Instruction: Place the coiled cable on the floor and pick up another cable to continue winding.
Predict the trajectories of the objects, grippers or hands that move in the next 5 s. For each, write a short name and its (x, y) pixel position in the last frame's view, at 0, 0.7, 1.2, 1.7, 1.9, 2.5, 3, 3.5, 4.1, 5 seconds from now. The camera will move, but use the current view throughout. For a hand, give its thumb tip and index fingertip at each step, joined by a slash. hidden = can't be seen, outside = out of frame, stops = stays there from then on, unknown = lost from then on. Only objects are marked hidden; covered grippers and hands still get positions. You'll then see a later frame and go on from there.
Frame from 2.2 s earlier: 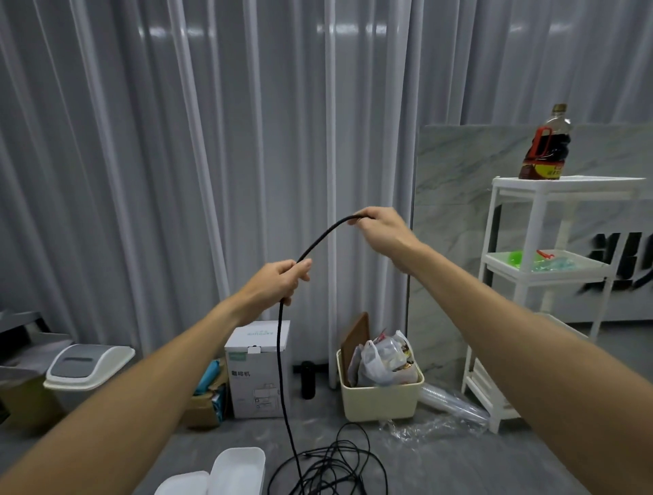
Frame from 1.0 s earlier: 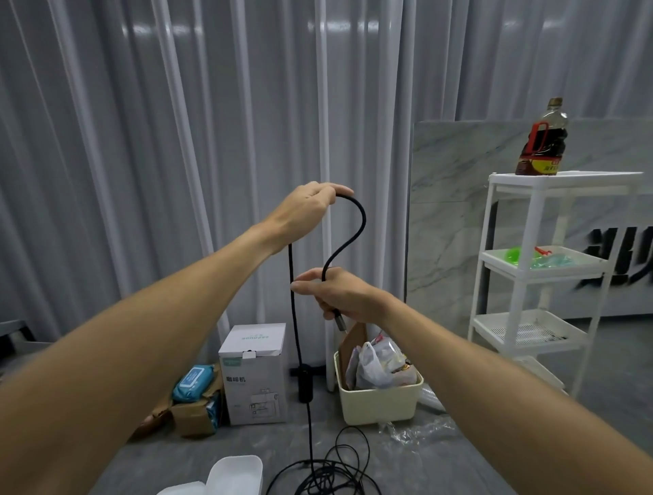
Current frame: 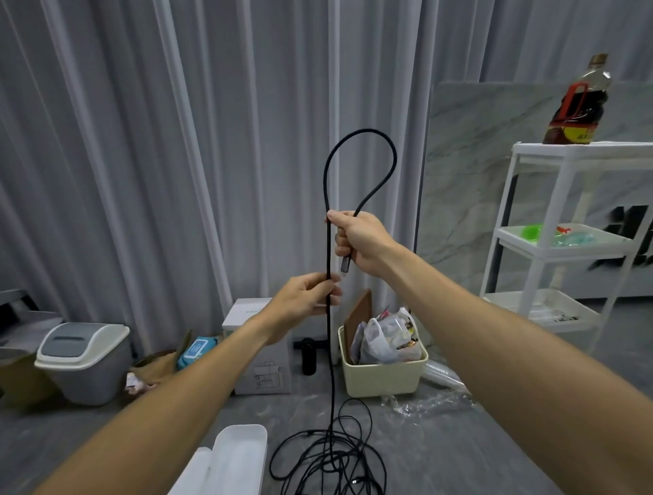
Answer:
long black cable: (329, 316) (333, 338) (316, 361) (326, 361) (329, 358) (334, 351) (341, 350) (342, 350) (335, 350) (332, 351)
left hand: (333, 280)/(341, 278) (330, 360)/(339, 359) (306, 380)/(313, 376) (310, 298)/(315, 300) (294, 279)/(300, 281) (331, 321)/(341, 325) (305, 270)/(313, 268) (344, 343)/(345, 332) (312, 286)/(319, 286) (314, 318)/(316, 317)
right hand: (329, 214)/(328, 223) (337, 309)/(338, 315) (348, 300)/(349, 307) (323, 336)/(313, 334) (318, 336)/(314, 340) (326, 287)/(323, 291) (329, 315)/(327, 326) (324, 303)/(321, 307) (340, 336)/(336, 323) (342, 303)/(342, 305)

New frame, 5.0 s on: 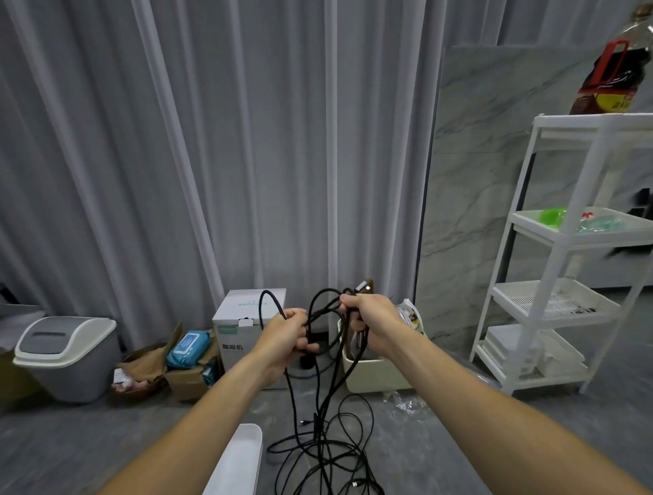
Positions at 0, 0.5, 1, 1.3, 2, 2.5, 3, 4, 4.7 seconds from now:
long black cable: (329, 357) (313, 328) (313, 311) (345, 313) (317, 336) (318, 329) (315, 327) (308, 317) (319, 321)
left hand: (307, 318)/(310, 317) (288, 290)/(289, 291) (283, 278)/(282, 272) (289, 273)/(284, 263) (288, 287)/(298, 283) (282, 281)/(289, 270) (286, 286)/(295, 291) (296, 303)/(304, 292) (305, 281)/(308, 265)
right hand: (341, 300)/(340, 303) (336, 277)/(329, 289) (340, 275)/(330, 284) (325, 287)/(328, 291) (341, 280)/(332, 268) (354, 272)/(346, 280) (354, 260)/(345, 259) (352, 231)/(338, 229) (341, 240)/(335, 240)

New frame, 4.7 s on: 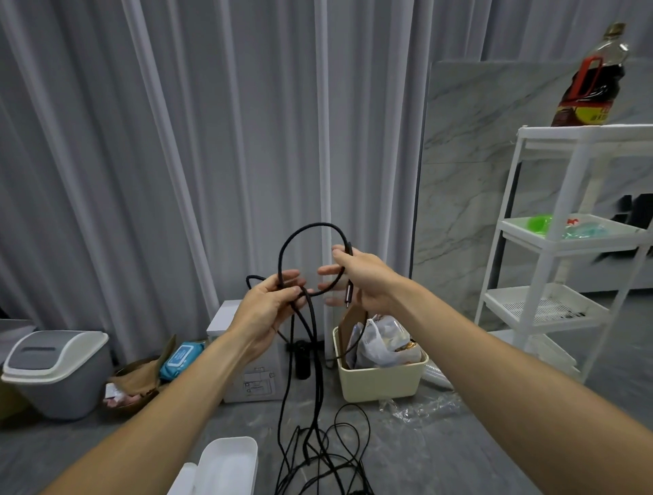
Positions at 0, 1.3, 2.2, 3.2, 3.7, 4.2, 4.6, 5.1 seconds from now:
long black cable: (311, 332) (320, 320) (297, 324) (334, 316) (347, 323) (346, 314) (334, 310) (282, 317)
left hand: (297, 292)/(300, 276) (311, 232)/(320, 257) (293, 275)/(299, 260) (286, 298)/(274, 269) (279, 252)/(291, 256) (282, 238)/(295, 241) (304, 253)/(283, 223) (320, 219)/(330, 219)
right hand: (332, 251)/(326, 251) (347, 262)/(331, 243) (339, 251)/(324, 238) (341, 212)/(319, 200) (333, 232)/(312, 232) (355, 227)/(327, 223) (339, 194)/(308, 190) (332, 202)/(308, 199)

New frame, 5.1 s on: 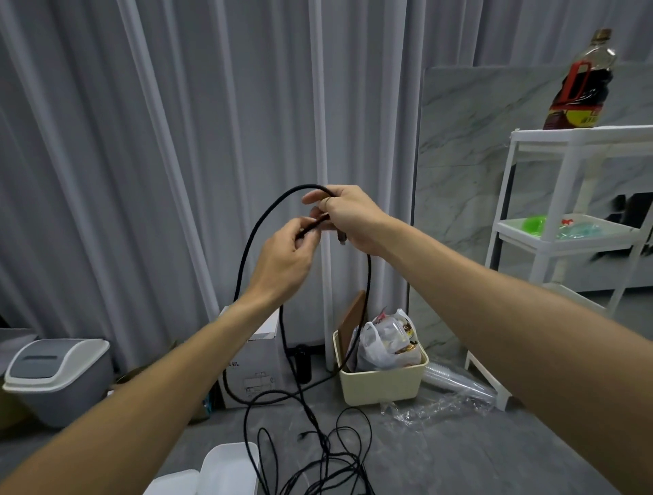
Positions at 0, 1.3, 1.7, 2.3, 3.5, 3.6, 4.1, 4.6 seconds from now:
long black cable: (282, 322) (272, 313) (267, 314) (271, 315) (273, 311) (268, 310) (250, 308) (236, 320)
left hand: (317, 225)/(326, 225) (291, 196)/(294, 194) (300, 195)/(306, 204) (297, 206)/(310, 219) (299, 183)/(302, 209) (277, 178)/(281, 201) (246, 169)/(259, 190) (268, 189)/(269, 223)
right hand: (328, 208)/(305, 206) (335, 216)/(331, 224) (323, 190)/(318, 198) (314, 175)/(307, 172) (311, 197)/(309, 202) (323, 201)/(322, 209) (323, 195)/(321, 206) (316, 207)/(312, 214)

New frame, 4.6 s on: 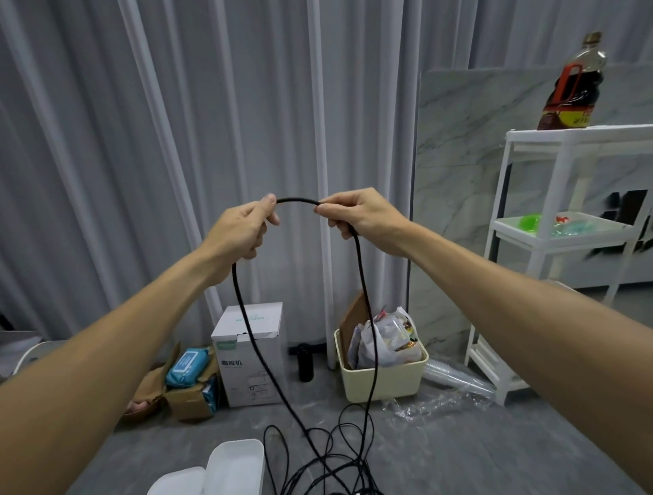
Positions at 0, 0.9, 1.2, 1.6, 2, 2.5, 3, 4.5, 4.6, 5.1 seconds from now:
long black cable: (245, 316) (245, 317) (259, 315) (273, 311) (252, 307) (237, 304) (235, 311) (326, 484) (328, 489) (327, 489)
left hand: (273, 192)/(275, 224) (271, 215)/(282, 235) (266, 201)/(269, 227) (309, 214)/(307, 239) (315, 217)/(313, 230) (265, 196)/(276, 217) (307, 220)/(318, 238) (330, 398)/(343, 398) (330, 413)/(341, 411) (330, 399)/(335, 386)
right hand: (319, 208)/(315, 215) (338, 233)/(330, 248) (338, 226)/(332, 240) (330, 221)/(322, 235) (342, 224)/(334, 240) (352, 229)/(347, 244) (348, 222)/(341, 235) (333, 371)/(329, 352) (336, 382)/(332, 361) (340, 387)/(340, 360)

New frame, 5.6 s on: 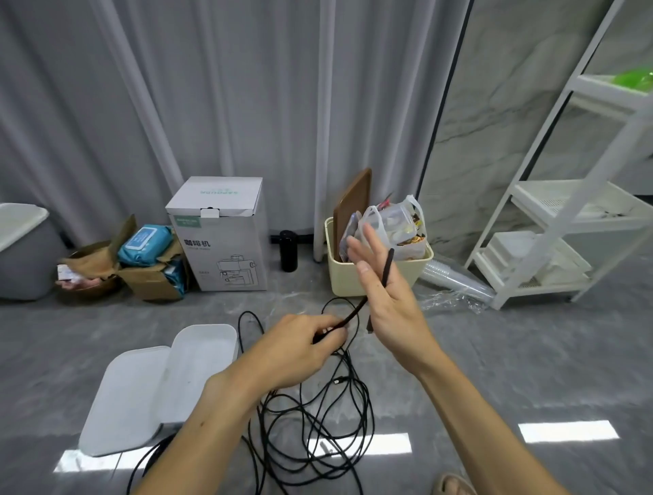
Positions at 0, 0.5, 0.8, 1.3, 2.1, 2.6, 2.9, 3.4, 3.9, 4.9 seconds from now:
long black cable: (306, 398) (306, 393) (309, 400) (300, 425) (314, 413) (302, 420) (294, 412) (307, 404) (350, 399) (323, 384)
left hand: (348, 327)/(351, 340) (358, 294)/(334, 329) (355, 278)/(347, 291) (334, 280)/(337, 289) (334, 315)/(374, 361) (312, 287)/(332, 353) (298, 257)/(308, 315) (290, 273)/(340, 285) (325, 296)/(377, 347) (318, 271)/(311, 340)
right hand: (360, 264)/(361, 224) (346, 298)/(325, 301) (327, 305)/(299, 329) (336, 300)/(292, 345) (396, 258)/(396, 232) (339, 331)/(324, 317) (330, 326)/(290, 376) (353, 279)/(314, 257) (382, 257)/(375, 231) (325, 314)/(268, 396)

